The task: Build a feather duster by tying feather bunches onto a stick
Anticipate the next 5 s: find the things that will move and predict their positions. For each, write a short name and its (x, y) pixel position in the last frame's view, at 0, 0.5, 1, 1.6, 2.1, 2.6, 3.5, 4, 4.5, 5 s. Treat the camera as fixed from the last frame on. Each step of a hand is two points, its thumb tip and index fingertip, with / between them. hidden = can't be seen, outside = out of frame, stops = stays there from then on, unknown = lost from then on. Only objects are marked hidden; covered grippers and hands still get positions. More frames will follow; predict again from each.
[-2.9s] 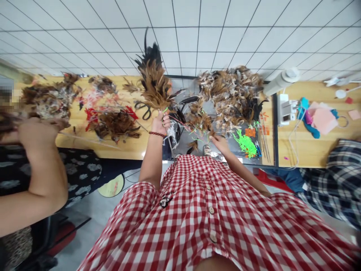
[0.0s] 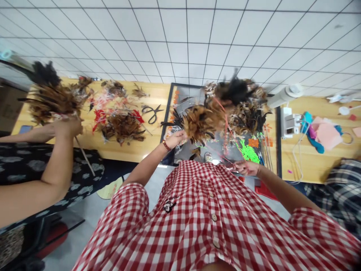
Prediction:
feather duster on a stick: (208, 117) (174, 89) (180, 99) (177, 93) (192, 90) (198, 88) (204, 124) (211, 142) (203, 94) (178, 92)
pink tying string: (226, 129) hidden hidden (187, 130) hidden hidden (196, 117) (198, 127) (205, 141) (197, 140)
left hand: (189, 136)/(182, 138) (176, 115)/(178, 120) (177, 120)/(178, 126) (176, 117)/(180, 121) (188, 111)/(190, 118) (192, 109)/(193, 119) (191, 125)/(188, 124) (188, 137)/(188, 137) (180, 119)/(172, 122) (175, 114)/(176, 122)

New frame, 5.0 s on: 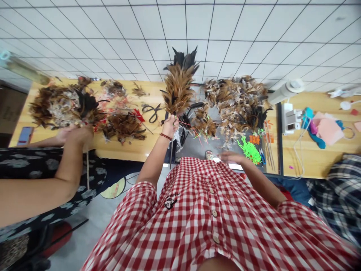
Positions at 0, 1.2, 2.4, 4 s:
feather duster on a stick: (178, 89) (191, 89) (203, 87) (184, 84)
pink tying string: (197, 138) hidden (194, 113) (195, 125)
left hand: (175, 112)/(176, 119) (187, 112)/(188, 117) (191, 114)/(186, 115) (181, 112)/(181, 118)
right hand: (219, 155)/(219, 156) (190, 112)/(197, 114) (196, 111)/(197, 114) unknown

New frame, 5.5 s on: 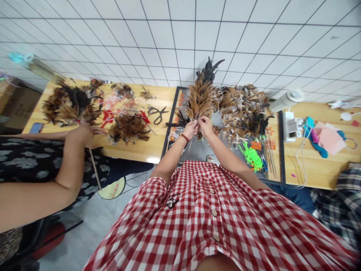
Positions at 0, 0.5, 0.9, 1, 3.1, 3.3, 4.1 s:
feather duster on a stick: (201, 96) (195, 92) (209, 128) (214, 132) (200, 94) stops
left hand: (201, 118)/(196, 124) (192, 115)/(188, 118) (195, 129)/(192, 125) (195, 131)/(193, 128) (195, 116)/(196, 124) (194, 115)/(197, 123) (193, 119)/(189, 119)
right hand: (197, 119)/(200, 121) (201, 124)/(202, 126) (201, 112)/(200, 113) (201, 114)/(199, 115) unknown

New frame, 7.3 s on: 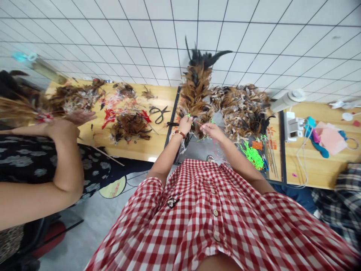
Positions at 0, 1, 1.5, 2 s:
feather duster on a stick: (196, 89) (215, 122) (195, 85) (181, 89)
pink tying string: (197, 125) (230, 125) hidden hidden
left hand: (191, 117)/(191, 120) (187, 133)/(180, 133) (185, 113)/(181, 120) (186, 110)/(188, 118)
right hand: (199, 125)/(200, 129) (224, 145)/(229, 146) unknown

